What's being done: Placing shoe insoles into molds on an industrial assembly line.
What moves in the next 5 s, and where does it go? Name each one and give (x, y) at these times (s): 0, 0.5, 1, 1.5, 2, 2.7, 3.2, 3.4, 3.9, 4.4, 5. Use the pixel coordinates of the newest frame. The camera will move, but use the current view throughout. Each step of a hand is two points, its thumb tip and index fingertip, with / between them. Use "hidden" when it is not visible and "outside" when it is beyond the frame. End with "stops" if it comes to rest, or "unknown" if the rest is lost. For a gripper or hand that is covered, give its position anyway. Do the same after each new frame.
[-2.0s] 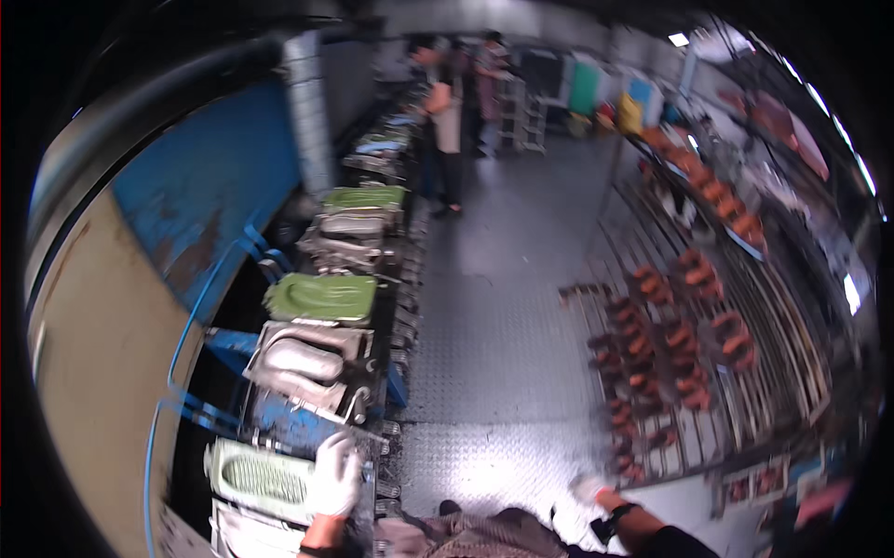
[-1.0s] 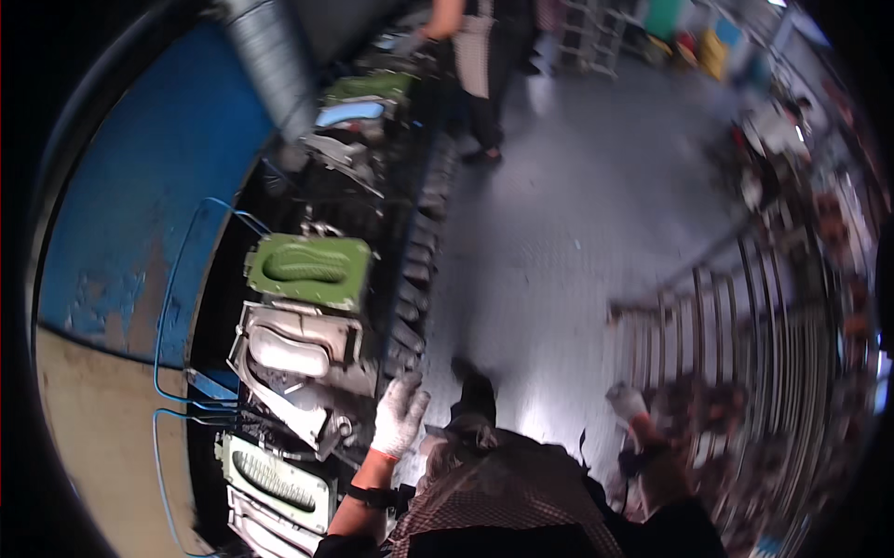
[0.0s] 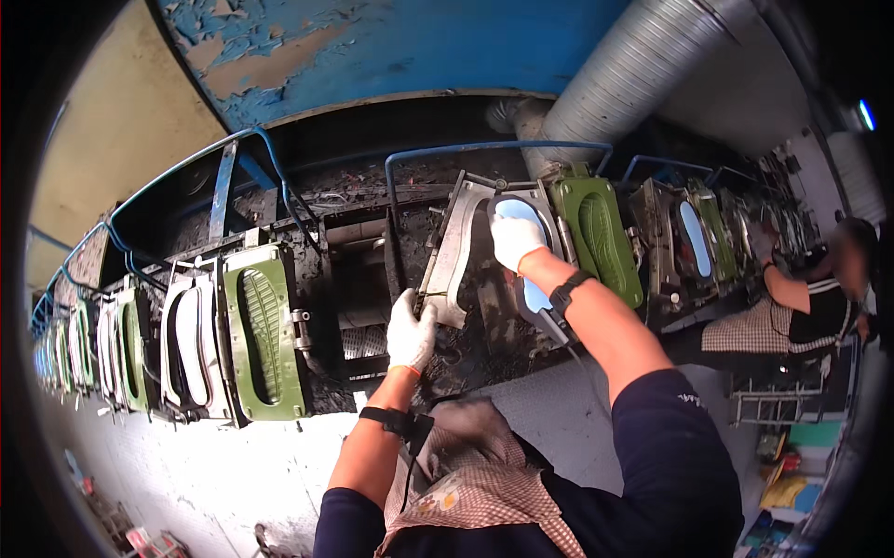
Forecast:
light blue insole: (527, 254) (527, 259) (524, 257) (523, 256) (522, 262) (516, 269) (505, 269) stops
hinged metal mold frame: (453, 251) (480, 274) (491, 265) stops
metal clamp lever: hidden (544, 387) (544, 387) (544, 387) (544, 387) (544, 387) (544, 387) (546, 385) (561, 362) (573, 357) (573, 357)
left hand: (431, 307)/(409, 288) (513, 337)/(470, 318) (523, 323)/(529, 296) (534, 315)/(533, 293) (529, 330)/(535, 302) (531, 328)/(535, 302) (534, 333)/(549, 303) (535, 328)/(561, 301) (405, 246)/(423, 251) (478, 332)/(474, 322) (533, 288)/(522, 258)
right hand: (496, 234)/(498, 226) (533, 182)/(523, 174) (543, 312)/(536, 293) (550, 317)/(540, 301) (502, 250)/(502, 226) (488, 229)/(494, 224) (571, 283)/(566, 274) (534, 397)/(527, 406) (555, 373)/(554, 369) (544, 297)/(546, 298) (576, 352)/(579, 353)

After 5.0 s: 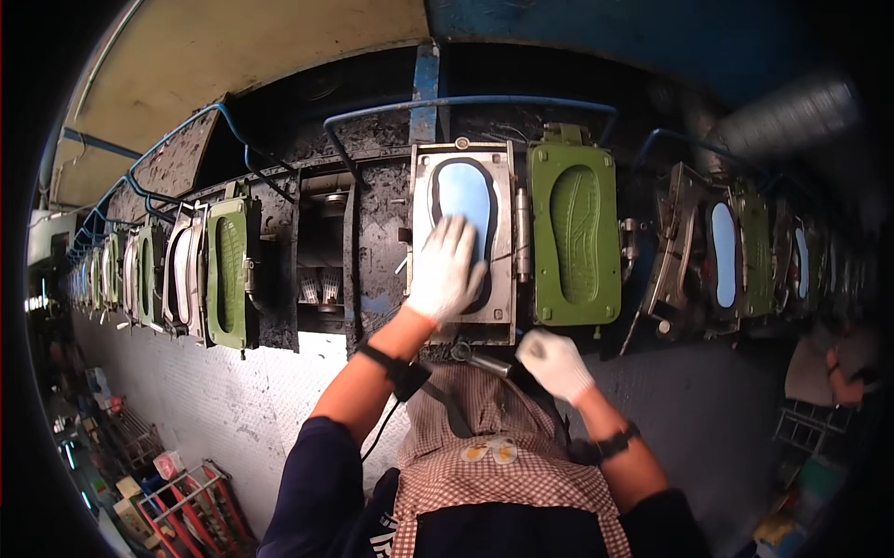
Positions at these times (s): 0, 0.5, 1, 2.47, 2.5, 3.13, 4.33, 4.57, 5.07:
light blue insole: (464, 229) (453, 231) (499, 218) stops
light blue insole: (724, 254) (724, 254) (738, 259) (745, 254) (745, 254) (736, 257) stops
metal clamp lever: hidden (731, 365) (731, 365) (731, 365) (731, 365) (731, 365) (738, 351) (735, 349) (748, 342)
left hand: (482, 263)/(473, 226) (480, 176)/(463, 164) (599, 243)/(594, 204) (720, 306)/(722, 294) (720, 306)/(721, 295) (715, 322)/(726, 303) (687, 249)/(689, 236) (631, 252)/(642, 267) (648, 270)/(636, 252)
right hand: (522, 352)/(529, 353) (646, 404)/(654, 396) (709, 245)/(710, 238) (729, 297)/(729, 293) (728, 299)/(729, 294) (705, 227)/(710, 213) (726, 360)/(725, 357) (724, 357)/(723, 351) (726, 316)/(723, 318)

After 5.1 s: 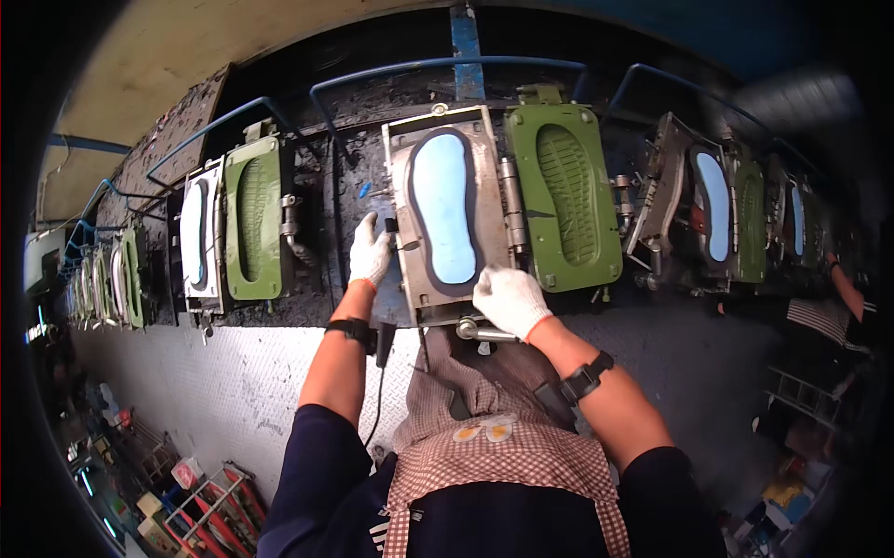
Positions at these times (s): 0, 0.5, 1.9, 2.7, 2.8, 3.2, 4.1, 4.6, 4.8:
light blue insole: (714, 205) (714, 205) (706, 204) (728, 215) (715, 213) (693, 206) (691, 214) (684, 221) (679, 219)
hinged metal mold frame: (659, 195) (659, 195) (659, 195) (673, 214) (676, 210) (689, 209) stops
left hand: (388, 234)/(378, 216) (377, 241)/(370, 228) (502, 262)/(483, 224) (682, 273)/(643, 237) (688, 275)/(649, 238) (698, 260)/(704, 244) (705, 272)/(709, 251) stops
right hand: (483, 286)/(490, 288) (660, 299)/(659, 300) (684, 178)/(686, 172) (738, 170)/(740, 152) (708, 184)/(710, 164) (711, 259)/(708, 245) (706, 199)/(706, 178) (679, 178)/(678, 170) (679, 173)/(677, 167)

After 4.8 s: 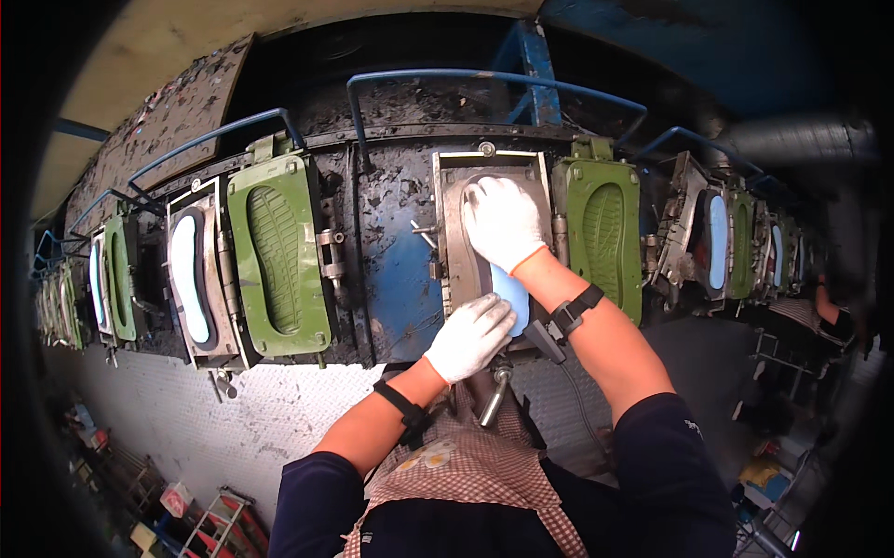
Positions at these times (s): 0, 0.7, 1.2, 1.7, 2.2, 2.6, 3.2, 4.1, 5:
light blue insole: (503, 258) (488, 243) (500, 247) (492, 242) (479, 255) (486, 259) (548, 254) stops
hinged metal mold frame: (677, 226) (677, 226) (677, 226) (677, 226) (677, 226) (677, 226) (687, 242) (708, 244) (708, 244)
metal clamp lever: (494, 399) (529, 394) (530, 396) (537, 390) stops
left hand: (506, 338)/(513, 315) (526, 328)/(549, 293) (389, 291)/(408, 304) (515, 327)/(518, 306) (513, 200)/(487, 182) (517, 199)/(499, 172) (685, 295)/(654, 271) (708, 282)/(712, 273) (712, 297)/(715, 281)
right hand: (469, 204)/(474, 195) (503, 402)/(518, 398) (504, 393)/(512, 398) (543, 391)/(543, 389) (643, 350)/(633, 348) (690, 227)/(690, 222) (697, 215)/(694, 209) (717, 278)/(716, 269) (724, 289)/(720, 277)

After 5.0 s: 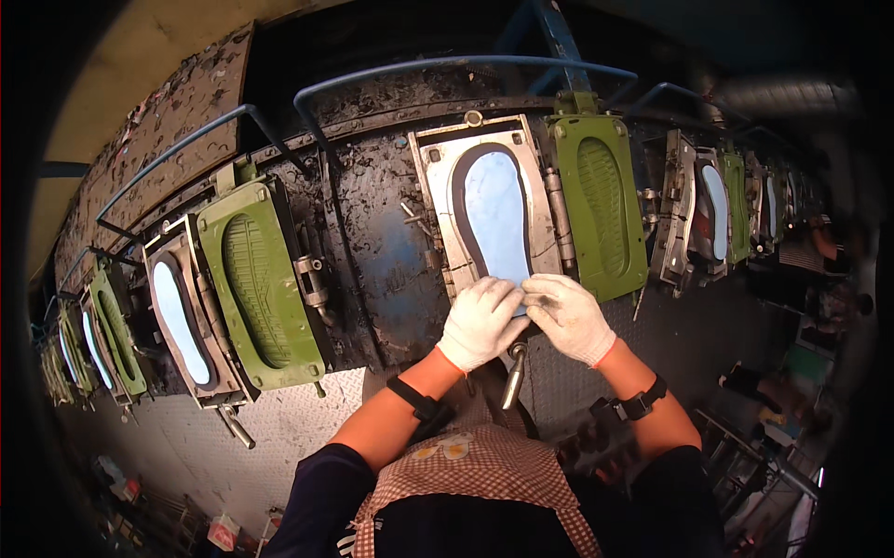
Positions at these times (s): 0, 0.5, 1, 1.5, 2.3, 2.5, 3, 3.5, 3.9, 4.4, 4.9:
light blue insole: (497, 226) (494, 234) (506, 229) (489, 225) (496, 232) (486, 231) (491, 224) (496, 236) (503, 232) (506, 245) (565, 216)
metal clamp lever: (514, 379) (514, 379) (514, 379) (550, 371) (555, 362) stops
left hand: (519, 314)/(517, 291) (506, 313)/(514, 290) (510, 314)/(524, 291) (518, 319)/(545, 281) (444, 318)/(435, 309) (515, 306)/(507, 285) (518, 255)/(506, 224) (497, 177)/(490, 152) (503, 171)/(497, 150) (495, 171)/(486, 161) (679, 260)/(648, 231)
right hand: (531, 304)/(527, 283) (453, 189)/(470, 157) (489, 162)/(499, 135) (521, 384)/(532, 382) (564, 305)/(554, 299) (565, 291)/(552, 283) (509, 163)/(499, 156) (506, 163)/(504, 160) (549, 193)/(548, 194) (706, 276)/(707, 268) (704, 185)/(696, 180)

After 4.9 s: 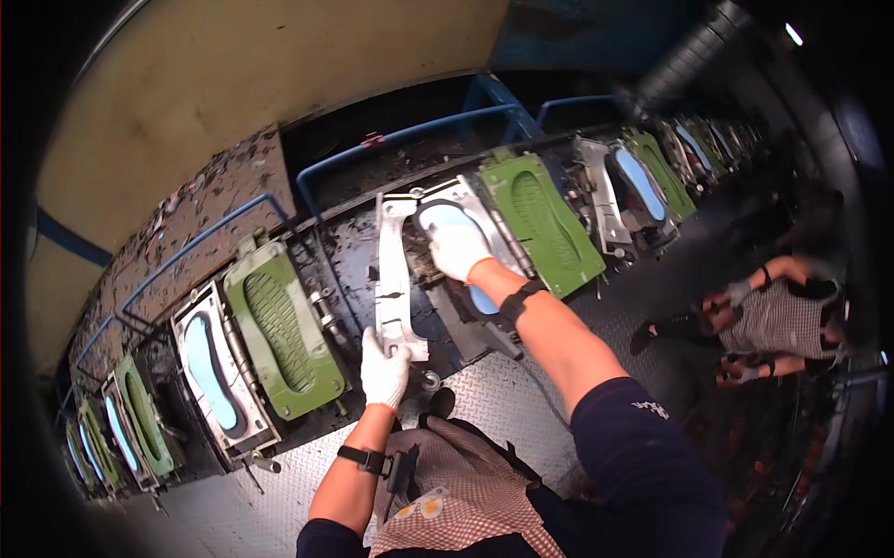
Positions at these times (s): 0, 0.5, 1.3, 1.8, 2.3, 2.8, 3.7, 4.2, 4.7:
light blue insole: (464, 257) (461, 259) hidden hidden (404, 215) (383, 223) (333, 244) (346, 264) (356, 248)
hinged metal mold frame: (395, 276) (391, 276) hidden hidden hidden hidden (310, 281) stops
left hand: (403, 347)/(366, 331) (439, 333)/(396, 322) unknown
right hand: (423, 243)/(423, 241) (402, 239)/(408, 228) (422, 305)/(420, 290) (441, 312)/(447, 302) (415, 318)/(424, 313) (423, 349)/(422, 341) (347, 276)/(339, 246) (311, 229)/(318, 216) (446, 421)/(426, 432)

